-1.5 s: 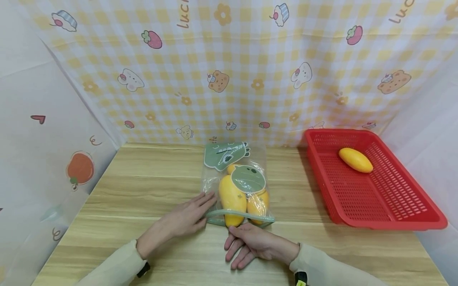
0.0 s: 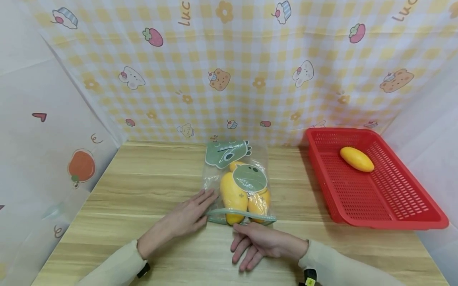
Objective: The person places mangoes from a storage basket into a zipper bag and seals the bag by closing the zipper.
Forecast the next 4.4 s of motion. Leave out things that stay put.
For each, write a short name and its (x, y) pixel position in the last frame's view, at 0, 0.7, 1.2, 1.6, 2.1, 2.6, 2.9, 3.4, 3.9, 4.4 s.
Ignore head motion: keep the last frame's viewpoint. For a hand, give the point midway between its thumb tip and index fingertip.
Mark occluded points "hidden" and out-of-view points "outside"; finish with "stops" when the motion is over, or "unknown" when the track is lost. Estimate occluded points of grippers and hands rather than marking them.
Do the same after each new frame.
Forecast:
right hand: (230, 241) (253, 245) (272, 239) (287, 226) (305, 207) (322, 185) (331, 177) (341, 167) (350, 159) (350, 156)

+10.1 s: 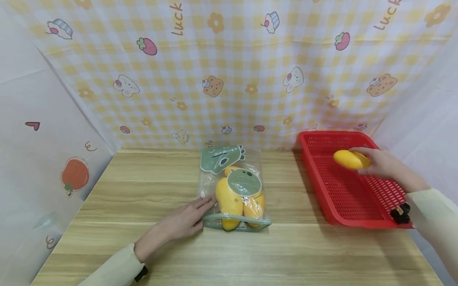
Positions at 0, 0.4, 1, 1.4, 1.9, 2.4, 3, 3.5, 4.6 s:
yellow mango: (351, 160) (352, 160) (351, 161) (350, 161) (344, 160) (335, 160) (322, 162) (310, 169) (290, 186)
right hand: (352, 162) (353, 162) (353, 163) (352, 163) (346, 162) (336, 160) (324, 161) (312, 169) (293, 187)

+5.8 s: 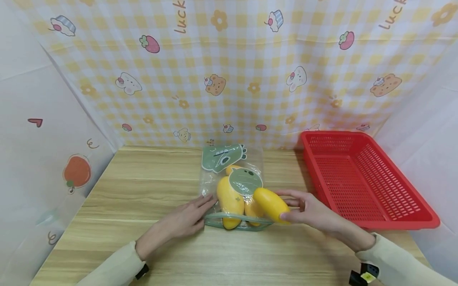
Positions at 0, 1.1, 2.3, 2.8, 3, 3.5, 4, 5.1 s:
yellow mango: (273, 206) (251, 244) (240, 244) (233, 246) (229, 247) (222, 240) (218, 235) (215, 235)
right hand: (276, 205) (253, 244) (241, 246) (235, 247) (230, 250) (222, 242) (217, 235) (212, 244)

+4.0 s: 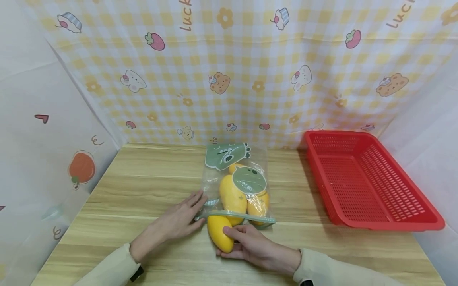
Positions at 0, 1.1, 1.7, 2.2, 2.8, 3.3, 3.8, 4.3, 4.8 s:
yellow mango: (220, 233) (218, 233) (217, 225) (217, 223) (216, 225) (216, 225) (215, 226) (215, 222) (215, 222)
right hand: (220, 233) (215, 242) (213, 242) (211, 246) (207, 251) (202, 261) (200, 265) (202, 258) unknown

